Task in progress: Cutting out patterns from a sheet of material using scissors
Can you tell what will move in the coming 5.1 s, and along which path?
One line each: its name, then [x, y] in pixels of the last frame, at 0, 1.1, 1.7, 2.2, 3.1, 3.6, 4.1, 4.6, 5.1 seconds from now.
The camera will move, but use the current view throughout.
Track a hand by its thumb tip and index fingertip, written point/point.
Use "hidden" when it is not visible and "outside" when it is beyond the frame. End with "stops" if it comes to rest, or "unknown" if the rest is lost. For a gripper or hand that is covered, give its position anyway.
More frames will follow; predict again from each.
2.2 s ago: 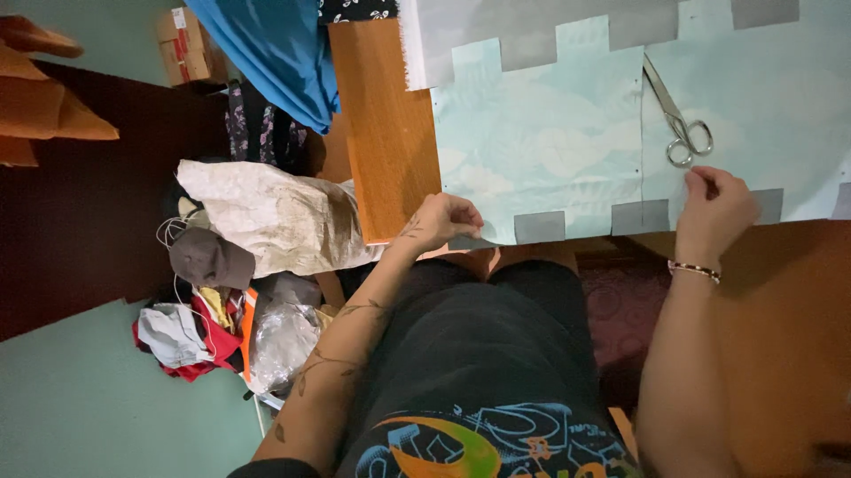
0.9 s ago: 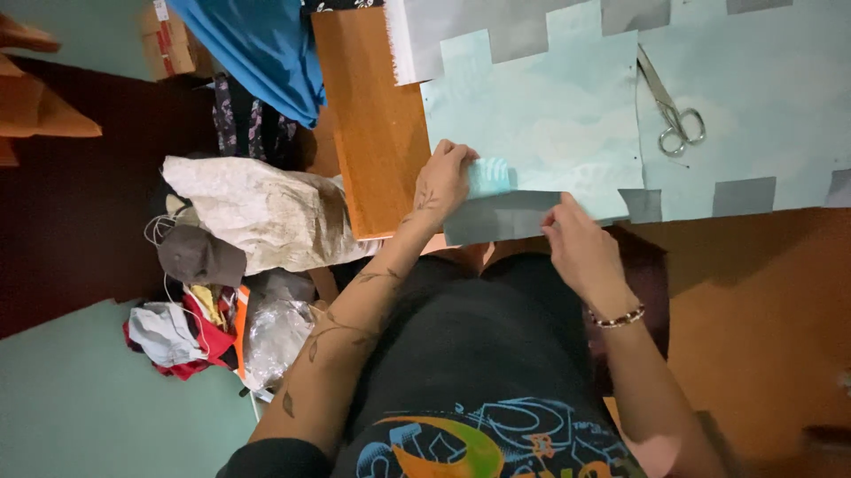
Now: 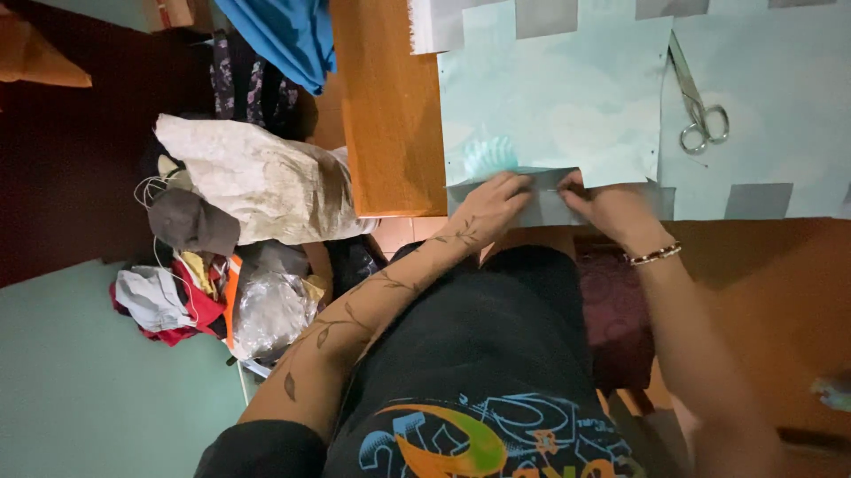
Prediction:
light blue leaf-print pattern piece with tabs: [552, 100] [554, 101] [553, 101] [557, 102] [548, 118] [553, 112] [544, 108] [537, 108] [531, 113]
gray fabric sheet: [548, 202] [554, 203] [558, 202] [652, 185] stops
left hand: [524, 202]/[532, 197] [529, 214]/[537, 203] [528, 224]/[532, 204] [587, 235]/[585, 205] [599, 248]/[556, 230] [606, 245]/[594, 211] [629, 193]/[622, 178] [632, 183]/[606, 161] [626, 192]/[607, 166]
right hand: [564, 201]/[568, 192] [568, 191]/[576, 181] [571, 184]/[598, 177] [661, 196]/[651, 193] [651, 159]/[658, 152] [708, 158]/[716, 148] [657, 187]/[654, 177] [647, 198]/[662, 183] [644, 196]/[656, 187]

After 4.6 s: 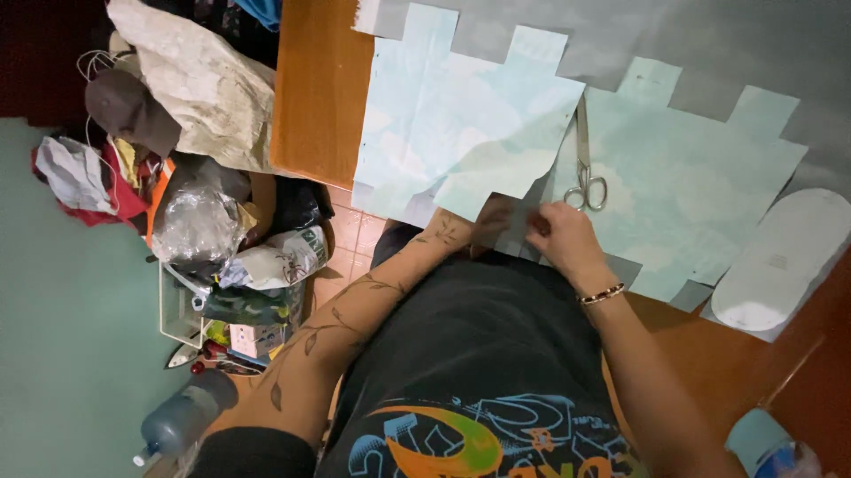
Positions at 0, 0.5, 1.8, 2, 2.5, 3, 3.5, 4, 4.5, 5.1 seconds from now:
light blue leaf-print pattern piece with tabs: [459, 122] [460, 124] [467, 125] [469, 126] [463, 125] [466, 127] [467, 127] [460, 126] [466, 123] [435, 123]
gray fabric sheet: [519, 223] [519, 223] [510, 236] [508, 239] [495, 161] stops
left hand: [516, 220]/[505, 192] [517, 226]/[512, 197] [509, 232]/[511, 206] [509, 233]/[514, 208] [504, 234]/[518, 207] [503, 204]/[519, 177] [445, 184]/[458, 159] [437, 189]/[454, 169] [458, 162]/[486, 143] [462, 134]/[506, 119]
right hand: [528, 237]/[544, 229] [525, 235]/[537, 230] [524, 226]/[534, 224] [522, 223]/[533, 220] [528, 222]/[544, 209] [567, 115]/[577, 108] [573, 113]/[578, 108] [569, 114]/[568, 105] [573, 101]/[567, 112] [612, 71]/[611, 76]

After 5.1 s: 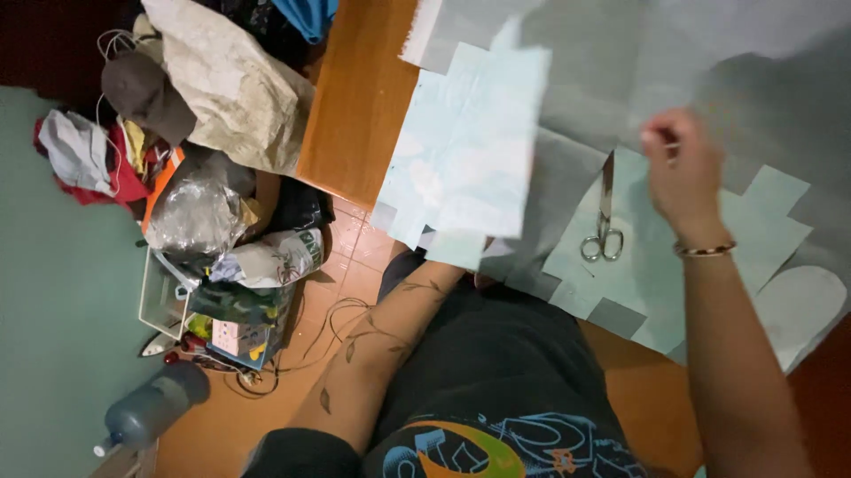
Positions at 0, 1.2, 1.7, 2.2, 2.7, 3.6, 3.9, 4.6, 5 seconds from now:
light blue leaf-print pattern piece with tabs: [465, 153] [421, 136] [421, 136] [421, 136] [421, 136] [421, 136] [421, 136] [416, 137] [414, 137]
left hand: [491, 167]/[538, 160] [566, 185]/[571, 144] [577, 188]/[575, 125] [576, 181]/[571, 119] [576, 187]/[568, 116] [564, 178]/[562, 131] [551, 184]/[544, 130] [506, 181]/[490, 129] [497, 170]/[488, 119]
right hand: [646, 131]/[643, 135] [594, 131]/[598, 130] [597, 125]/[598, 125] [600, 121]/[597, 124] [590, 116]/[591, 119] [583, 117]/[603, 114] [601, 119]/[604, 119] [577, 287]/[584, 281] [579, 289]/[582, 277]

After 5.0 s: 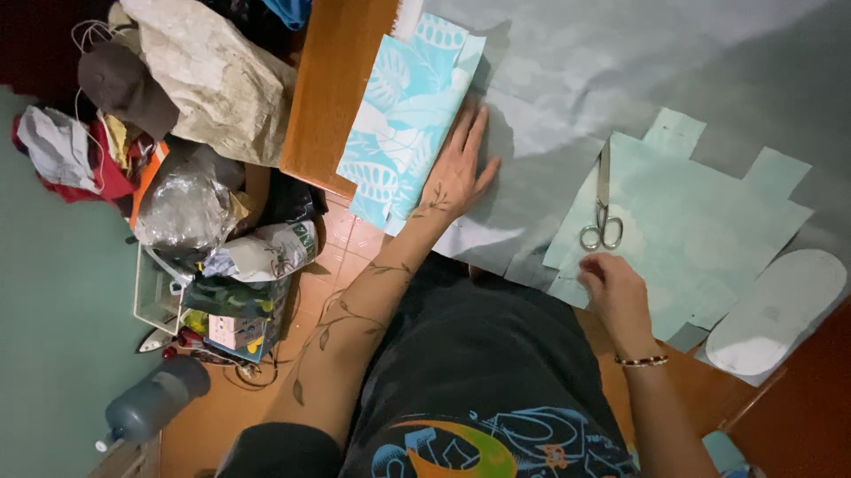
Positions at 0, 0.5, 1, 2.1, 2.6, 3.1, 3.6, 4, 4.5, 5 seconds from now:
light blue leaf-print pattern piece with tabs: [408, 122] [407, 117] [399, 113] [398, 107] [400, 109] [403, 108] [404, 105] [389, 104] [426, 122] [468, 147]
small sewing pin: hidden hidden [603, 268] [481, 58] [480, 57] [479, 64] [481, 62] hidden hidden hidden
left hand: [496, 155]/[486, 102] [491, 153]/[485, 103] [490, 150]/[476, 93] [478, 124]/[467, 81] [484, 129]/[471, 97] [486, 131]/[474, 98] [486, 128]/[470, 102] [457, 124]/[453, 103] [369, 144]/[357, 137] [513, 248]/[496, 232]
right hand: [581, 275]/[583, 263] [563, 283]/[562, 273] [606, 273]/[610, 269] [495, 67]/[491, 64] [492, 67]/[491, 64] [490, 63]/[490, 65] [490, 60]/[491, 60] [487, 55]/[494, 48] [504, 126]/[510, 123] [448, 150]/[447, 141]

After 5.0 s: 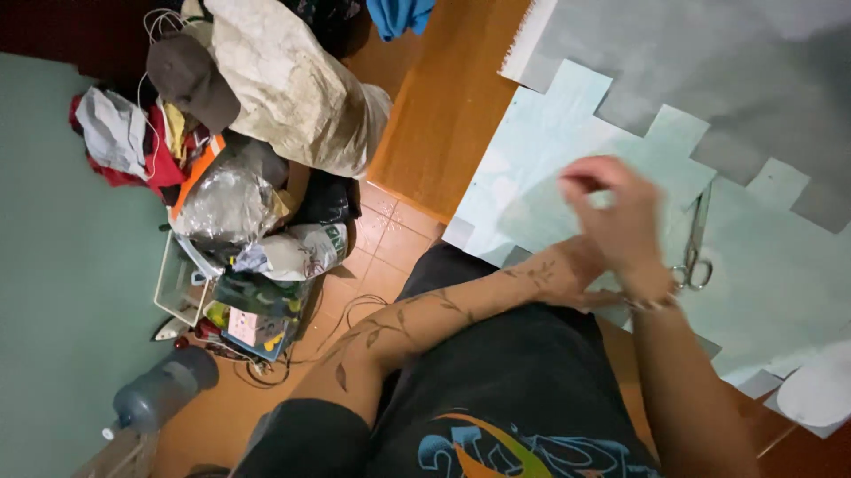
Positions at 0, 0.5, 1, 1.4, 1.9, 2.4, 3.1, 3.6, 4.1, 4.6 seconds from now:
light blue leaf-print pattern piece with tabs: [572, 179] [586, 187] [584, 200] [584, 200] [584, 200] [584, 200] [584, 208] [747, 186] outside outside
left hand: [615, 285]/[593, 266] [527, 265]/[529, 230] [531, 247]/[550, 200] [522, 239]/[541, 190] [519, 239]/[533, 198] [517, 241]/[530, 203] [541, 144]/[540, 101] outside outside [763, 47]/[804, 4]
right hand: [564, 183]/[567, 175] [471, 187]/[461, 182] [526, 105]/[522, 103] [522, 110]/[518, 105] [516, 100]/[523, 98] [516, 104]/[523, 101] [689, 252]/[695, 252] [701, 284]/[706, 283] [696, 295]/[694, 288] [724, 292]/[732, 292]

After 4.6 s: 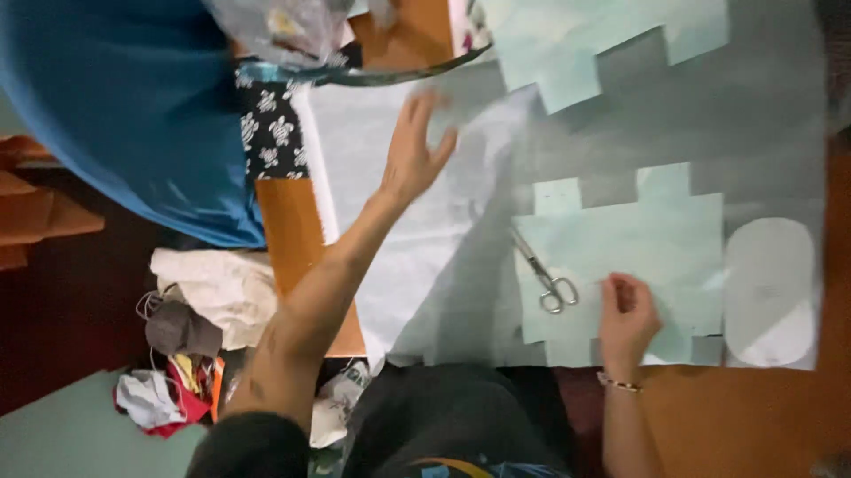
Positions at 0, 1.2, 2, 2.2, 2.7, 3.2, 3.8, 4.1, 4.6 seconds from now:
metal scissors: [545, 276] [545, 276] [545, 276] [545, 276] [545, 276] [554, 273] [525, 313] [621, 312] [429, 362]
gray fabric sheet: [445, 292] [446, 299] [459, 288] [461, 287] [452, 295] [448, 293] [427, 299] [429, 301] [416, 289]
left hand: [451, 132]/[446, 101] [385, 343]/[391, 333] [388, 351]/[388, 345] [391, 351]/[392, 348] [386, 361]/[386, 360] [383, 359]/[389, 361] [375, 366]/[383, 361] stops
right hand: [608, 285]/[615, 280] [522, 358]/[522, 354] [390, 359]/[391, 351] [390, 358]/[394, 352] [455, 288]/[459, 286] [561, 297]/[576, 306] [522, 324]/[554, 322] [640, 362]/[678, 343] [451, 386]/[470, 367]

